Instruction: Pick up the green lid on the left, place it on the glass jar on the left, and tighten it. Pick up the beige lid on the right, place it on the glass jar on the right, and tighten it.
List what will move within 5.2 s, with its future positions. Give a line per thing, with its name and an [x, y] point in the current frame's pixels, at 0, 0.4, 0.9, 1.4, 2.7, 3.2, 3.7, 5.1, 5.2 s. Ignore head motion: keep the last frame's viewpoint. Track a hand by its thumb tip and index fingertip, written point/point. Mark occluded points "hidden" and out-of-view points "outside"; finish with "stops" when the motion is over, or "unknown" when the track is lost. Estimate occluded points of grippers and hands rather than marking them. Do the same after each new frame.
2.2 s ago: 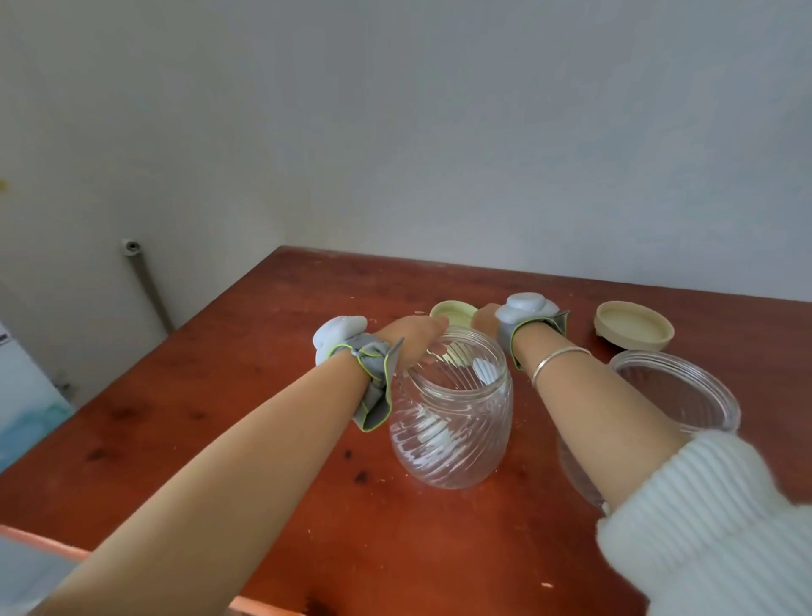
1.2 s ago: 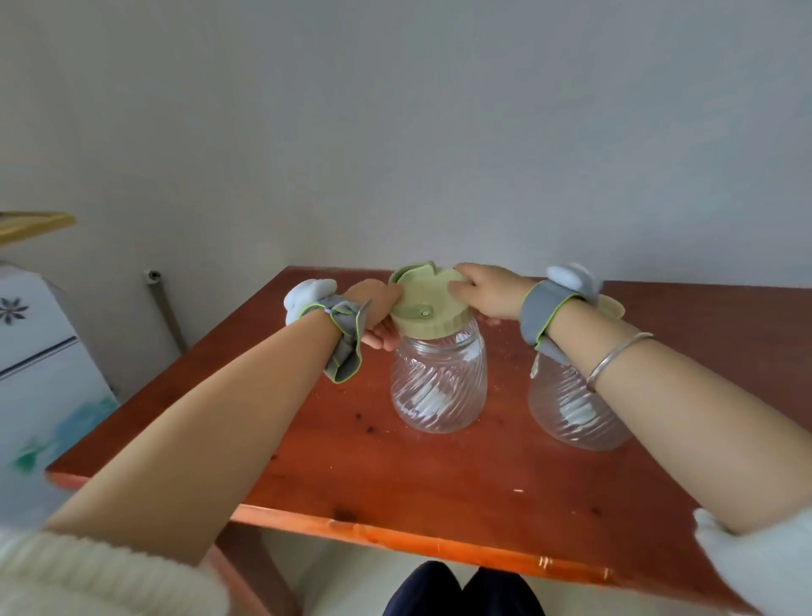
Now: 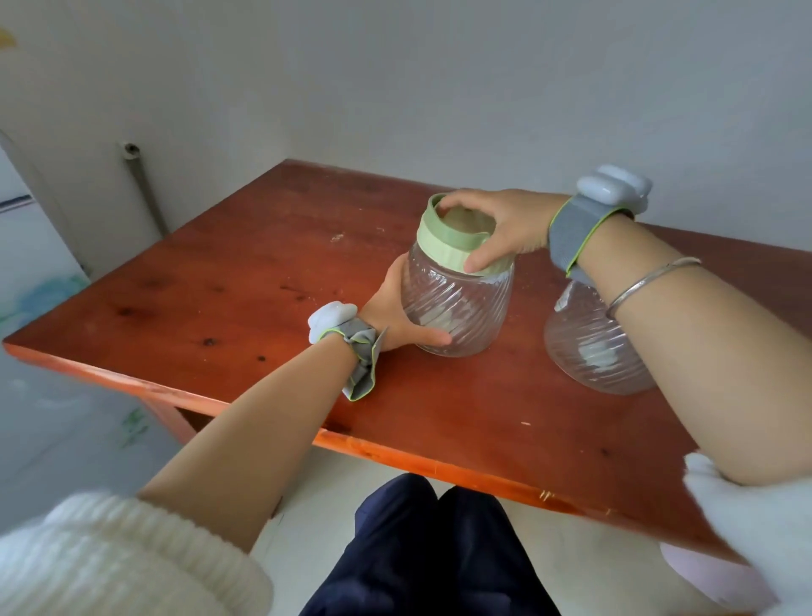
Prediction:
green lid with handle: [464, 235] [466, 234] [465, 234] [468, 235] [470, 240] [470, 241] [466, 242] [501, 245] [501, 245]
right hand: [460, 266]/[431, 211] [473, 270]/[430, 217] [432, 250]/[443, 210] [451, 207]/[498, 212] [437, 199]/[501, 236] [428, 223]/[431, 199] [424, 253]/[417, 212] [638, 261]/[640, 264] unknown

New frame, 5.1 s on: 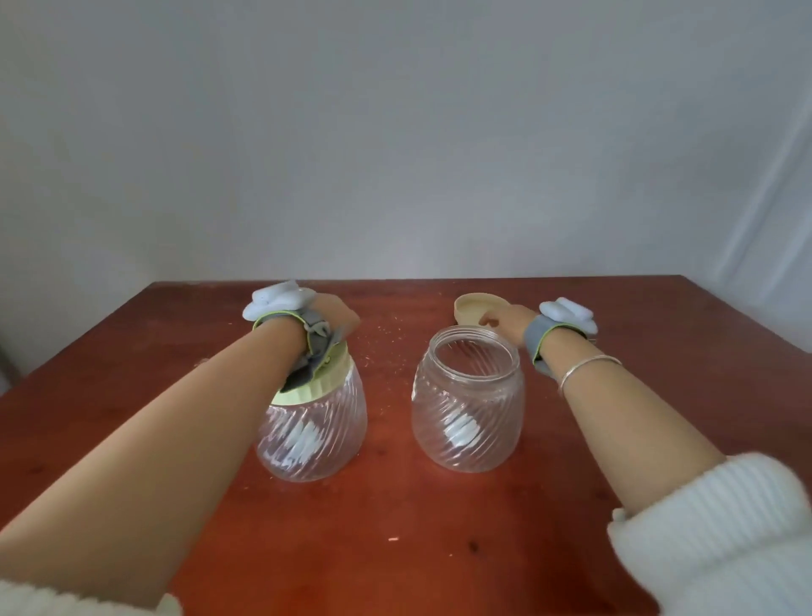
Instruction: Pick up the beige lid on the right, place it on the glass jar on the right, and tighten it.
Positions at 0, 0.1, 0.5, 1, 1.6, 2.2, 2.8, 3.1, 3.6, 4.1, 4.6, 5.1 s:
beige lid with handle: [480, 310] [480, 307] [484, 292] [490, 269] [468, 335] [473, 347] [471, 349] [473, 351] [470, 360] [474, 351] stops

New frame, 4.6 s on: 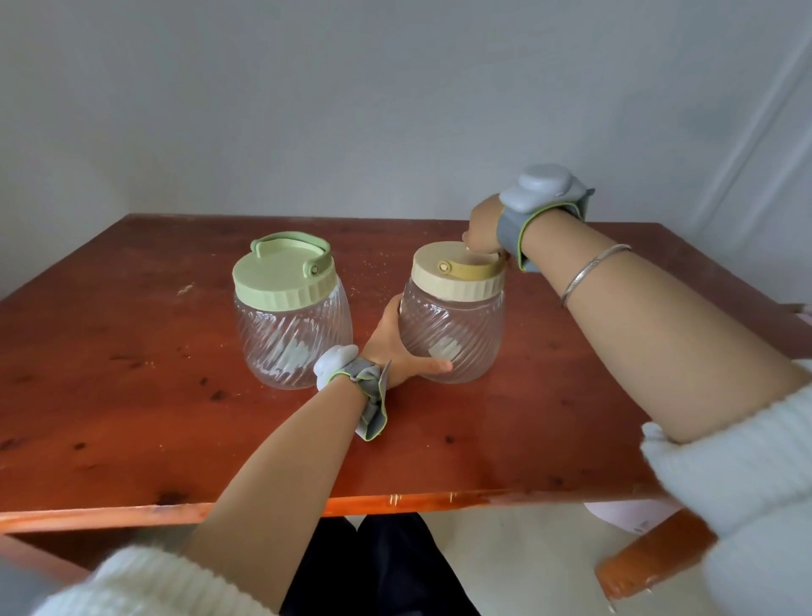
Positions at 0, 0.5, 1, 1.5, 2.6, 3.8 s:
right hand: [477, 230]/[487, 236] [421, 291]/[411, 246] [437, 288]/[421, 241] [454, 240]/[517, 265] [425, 289]/[412, 246] [410, 259]/[425, 229]

